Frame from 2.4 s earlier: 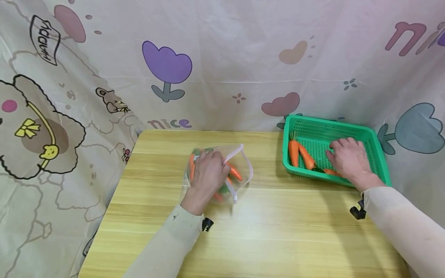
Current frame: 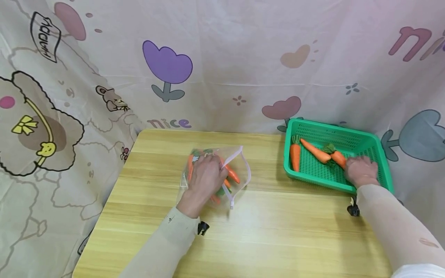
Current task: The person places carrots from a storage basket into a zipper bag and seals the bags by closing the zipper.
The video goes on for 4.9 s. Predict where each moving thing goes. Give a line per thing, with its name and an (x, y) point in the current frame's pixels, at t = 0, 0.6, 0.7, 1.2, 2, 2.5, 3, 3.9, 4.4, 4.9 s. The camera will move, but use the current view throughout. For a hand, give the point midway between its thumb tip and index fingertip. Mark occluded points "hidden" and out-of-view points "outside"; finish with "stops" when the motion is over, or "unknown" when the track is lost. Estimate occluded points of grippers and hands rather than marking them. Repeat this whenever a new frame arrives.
orange carrot with leafy top: (341, 160) (340, 153) (340, 152) (337, 146) (280, 160) (251, 165) (240, 163) (230, 169) hidden hidden
left hand: (217, 172) (216, 172) (215, 172) (215, 171) (215, 170) (215, 168) (219, 168) (214, 163) (215, 169) (216, 165)
right hand: (350, 167) (349, 161) (348, 160) (348, 157) (294, 166) (261, 169) (246, 166) (235, 173) (232, 178) (243, 174)

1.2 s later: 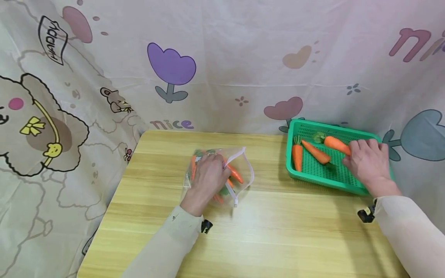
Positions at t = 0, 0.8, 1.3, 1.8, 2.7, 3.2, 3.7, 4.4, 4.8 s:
orange carrot with leafy top: (339, 146) (284, 159) (254, 164) (243, 162) (234, 169) hidden hidden hidden hidden
right hand: (350, 156) (297, 165) (264, 169) (249, 166) (238, 173) (235, 178) (246, 174) (305, 153) (327, 153)

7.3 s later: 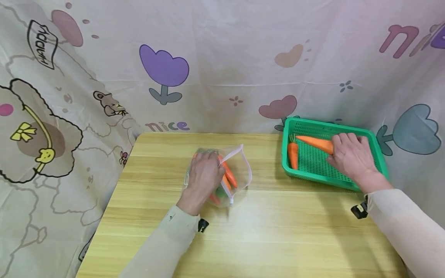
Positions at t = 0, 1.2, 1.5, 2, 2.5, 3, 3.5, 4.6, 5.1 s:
orange carrot with leafy top: (318, 144) (232, 160) (226, 157) (224, 160) (222, 163) hidden hidden hidden hidden
right hand: (331, 152) (240, 163) (231, 160) (225, 164) (236, 169) (240, 176) (247, 171) (307, 142) (295, 147)

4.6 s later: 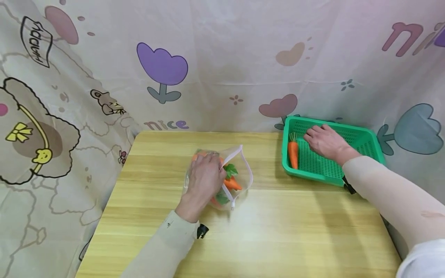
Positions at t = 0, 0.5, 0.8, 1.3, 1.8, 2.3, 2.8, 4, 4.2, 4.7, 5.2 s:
orange carrot with thin green stems: (293, 154) (293, 154) (293, 156) (299, 156) (312, 152) (317, 153) (318, 144) (283, 152) (266, 161) (265, 166) (233, 165)
right hand: (308, 142) (295, 146) (294, 147) (302, 149) (324, 157) (329, 155) (329, 148) (300, 157) (284, 163) (280, 169) (235, 164)

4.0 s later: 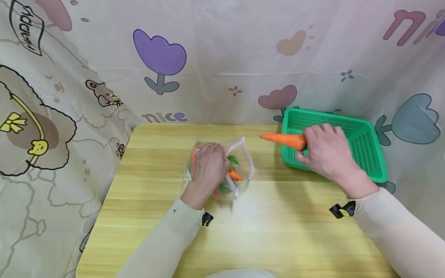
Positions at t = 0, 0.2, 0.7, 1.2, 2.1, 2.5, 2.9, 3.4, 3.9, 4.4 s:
clear plastic zipper bag: (222, 169) (222, 169) (222, 169) (217, 170) (218, 169) (224, 159) (233, 162) (230, 165) (232, 175) (231, 184)
orange carrot with thin green stems: (286, 141) (269, 149) (269, 155) (234, 155) (221, 147) hidden hidden hidden hidden hidden
left hand: (218, 161) (218, 160) (219, 160) (221, 161) (217, 160) (201, 159) (197, 146) (199, 145) (187, 163) (189, 179)
right hand: (302, 147) (285, 154) (282, 159) (235, 155) (244, 173) (234, 139) (245, 143) (266, 157) (274, 155) (273, 174)

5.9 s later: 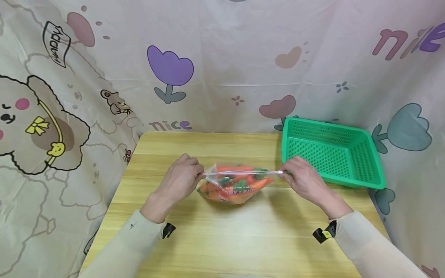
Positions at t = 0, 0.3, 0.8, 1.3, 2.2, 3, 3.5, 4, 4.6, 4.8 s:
clear plastic zipper bag: (235, 184) (234, 184) (234, 183) (236, 184) (235, 184) (237, 183) (238, 184) (234, 174) stops
left hand: (198, 178) (198, 177) (197, 170) (197, 171) (199, 174) (199, 173) (201, 172) (196, 170) (196, 167) (197, 165)
right hand: (278, 176) (280, 175) (278, 170) (279, 169) (277, 172) (279, 169) (279, 171) (274, 167) stops

